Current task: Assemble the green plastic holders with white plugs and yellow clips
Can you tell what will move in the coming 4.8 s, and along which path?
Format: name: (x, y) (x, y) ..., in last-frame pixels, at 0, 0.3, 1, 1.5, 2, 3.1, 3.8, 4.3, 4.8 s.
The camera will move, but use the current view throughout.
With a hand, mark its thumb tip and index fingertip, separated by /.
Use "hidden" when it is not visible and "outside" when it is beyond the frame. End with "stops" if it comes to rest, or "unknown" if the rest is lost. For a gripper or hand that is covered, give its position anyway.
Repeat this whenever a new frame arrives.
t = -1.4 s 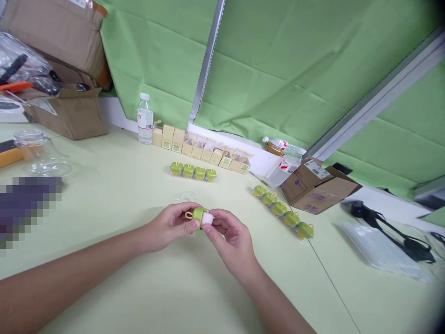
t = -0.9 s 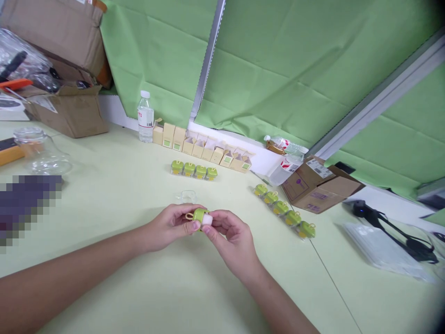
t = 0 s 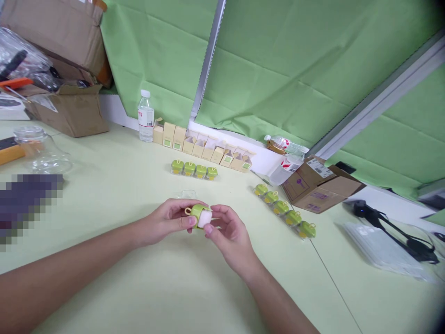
green cap with white plug and yellow loop: (199, 215) (198, 212) (188, 190) (191, 194) (192, 196) (201, 230) (260, 202) (260, 196) (260, 196)
clear plastic cup base: (186, 194) (186, 194) (186, 194) (190, 203) (190, 203) (195, 235) (257, 207) (257, 202) (257, 201)
left hand: (198, 218)/(208, 208) (197, 212)/(205, 203) (190, 198)/(189, 184) (194, 203)/(193, 187) (195, 204)/(194, 189) (202, 240)/(208, 228) (199, 229)/(204, 218) stops
right hand: (209, 223)/(214, 210) (214, 218)/(214, 211) (210, 224)/(208, 217) (209, 228)/(206, 218) (207, 229)/(204, 219) (204, 229)/(203, 230) (265, 199)/(265, 198) (256, 207)/(252, 205) (255, 207)/(253, 203)

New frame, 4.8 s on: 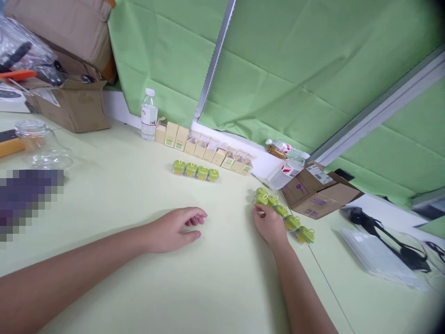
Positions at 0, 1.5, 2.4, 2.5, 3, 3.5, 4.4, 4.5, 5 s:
green plastic cap: (179, 165) (180, 166) (225, 214) (228, 216) (211, 220) (212, 223) (206, 224) (205, 220) (203, 210)
clear plastic cup base: (178, 172) (179, 173) (195, 215) (189, 204) (187, 200) stops
white plug: hidden hidden (218, 220) (222, 221) (208, 228) (206, 230) (213, 237) (217, 234) (220, 219)
yellow loop clip: hidden hidden hidden hidden (214, 211) hidden hidden hidden (202, 209)
left hand: (200, 232)/(206, 222) (183, 176)/(182, 161) (196, 223)/(197, 207) (192, 215)/(195, 194) (197, 229)/(217, 218) (197, 230)/(218, 222) (200, 238)/(218, 222) (200, 231)/(213, 214) (205, 222)/(206, 204)
right hand: (255, 210)/(254, 206) (233, 214)/(228, 207) (231, 206)/(227, 212) (233, 205)/(230, 211) (210, 225)/(210, 212) (209, 227)/(206, 215) (215, 238)/(206, 218) (217, 235)/(210, 216) (219, 226)/(215, 212)

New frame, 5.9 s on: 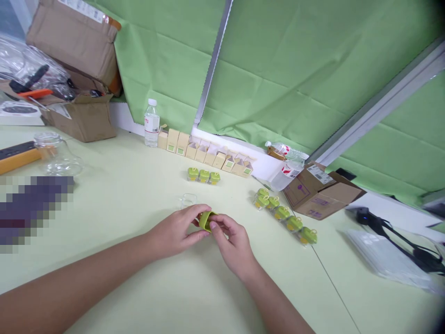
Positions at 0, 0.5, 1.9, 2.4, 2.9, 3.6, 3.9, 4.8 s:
green plastic cap: (207, 221) (211, 224) (210, 232) (209, 232) (209, 228) (206, 220) stops
yellow loop clip: hidden hidden hidden hidden (219, 228) (220, 217) stops
left hand: (205, 231)/(213, 213) (201, 222)/(204, 227) (198, 230)/(214, 226) (202, 245)/(221, 223) (205, 238)/(217, 218) (204, 231)/(211, 211) stops
right hand: (213, 224)/(207, 221) (211, 224)/(209, 226) (212, 231)/(209, 233) (214, 239)/(213, 237) (217, 232)/(223, 237) (221, 220)/(224, 218) (220, 221)/(224, 214) (222, 224)/(225, 213)

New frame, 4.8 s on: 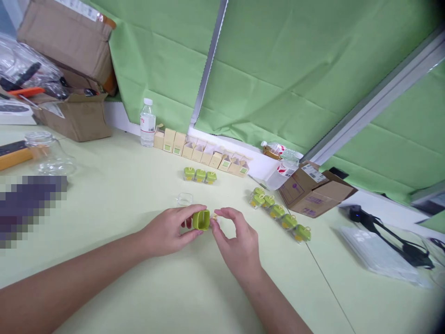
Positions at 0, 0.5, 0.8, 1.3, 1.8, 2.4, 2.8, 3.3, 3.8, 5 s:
right hand: (217, 222)/(220, 212) (216, 222)/(213, 210) (216, 222)/(212, 211) (215, 221)/(214, 212) (216, 221)/(215, 210) (216, 223)/(215, 216) (214, 223)/(213, 216) (210, 223)/(210, 214) (214, 222)/(210, 220) (209, 229)/(202, 236)

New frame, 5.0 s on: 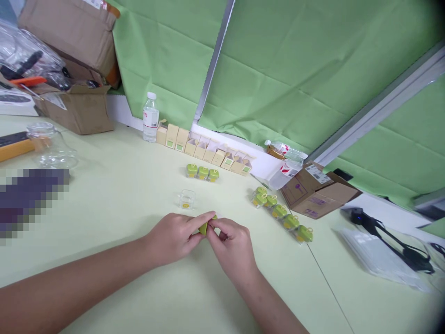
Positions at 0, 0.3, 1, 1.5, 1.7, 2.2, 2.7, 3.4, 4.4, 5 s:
left hand: (196, 230)/(214, 215) (196, 229)/(213, 214) (197, 228)/(212, 212) (201, 229)/(212, 210) (201, 231)/(213, 211) (200, 236)/(216, 215) stops
right hand: (212, 227)/(204, 234) (211, 229)/(201, 233) (210, 226)/(200, 227) (213, 221)/(213, 215) (210, 222)/(207, 219) (207, 225)/(208, 226) (208, 226)/(209, 228) (209, 225)/(210, 227) (210, 226)/(207, 228) (211, 225)/(207, 227)

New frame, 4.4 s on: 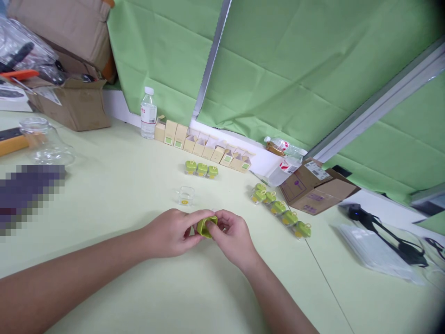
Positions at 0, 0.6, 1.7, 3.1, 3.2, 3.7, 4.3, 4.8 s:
green plastic cap: (207, 226) (206, 226) (206, 225) (199, 213) (199, 213) (198, 212) (198, 215) (195, 219)
white plug: hidden hidden hidden (214, 215) (214, 216) (214, 217) (210, 214) (204, 219)
left hand: (196, 235)/(215, 215) (196, 233)/(214, 214) (196, 234)/(214, 215) (198, 217)/(208, 204) (197, 217)/(209, 204) (194, 217)/(207, 203) (192, 218)/(208, 208) (193, 222)/(206, 212)
right hand: (209, 222)/(206, 224) (210, 221)/(206, 223) (210, 221)/(207, 224) (215, 222)/(212, 210) (213, 223)/(209, 213) (211, 224)/(211, 209) (208, 221)/(217, 212) (204, 225)/(206, 214)

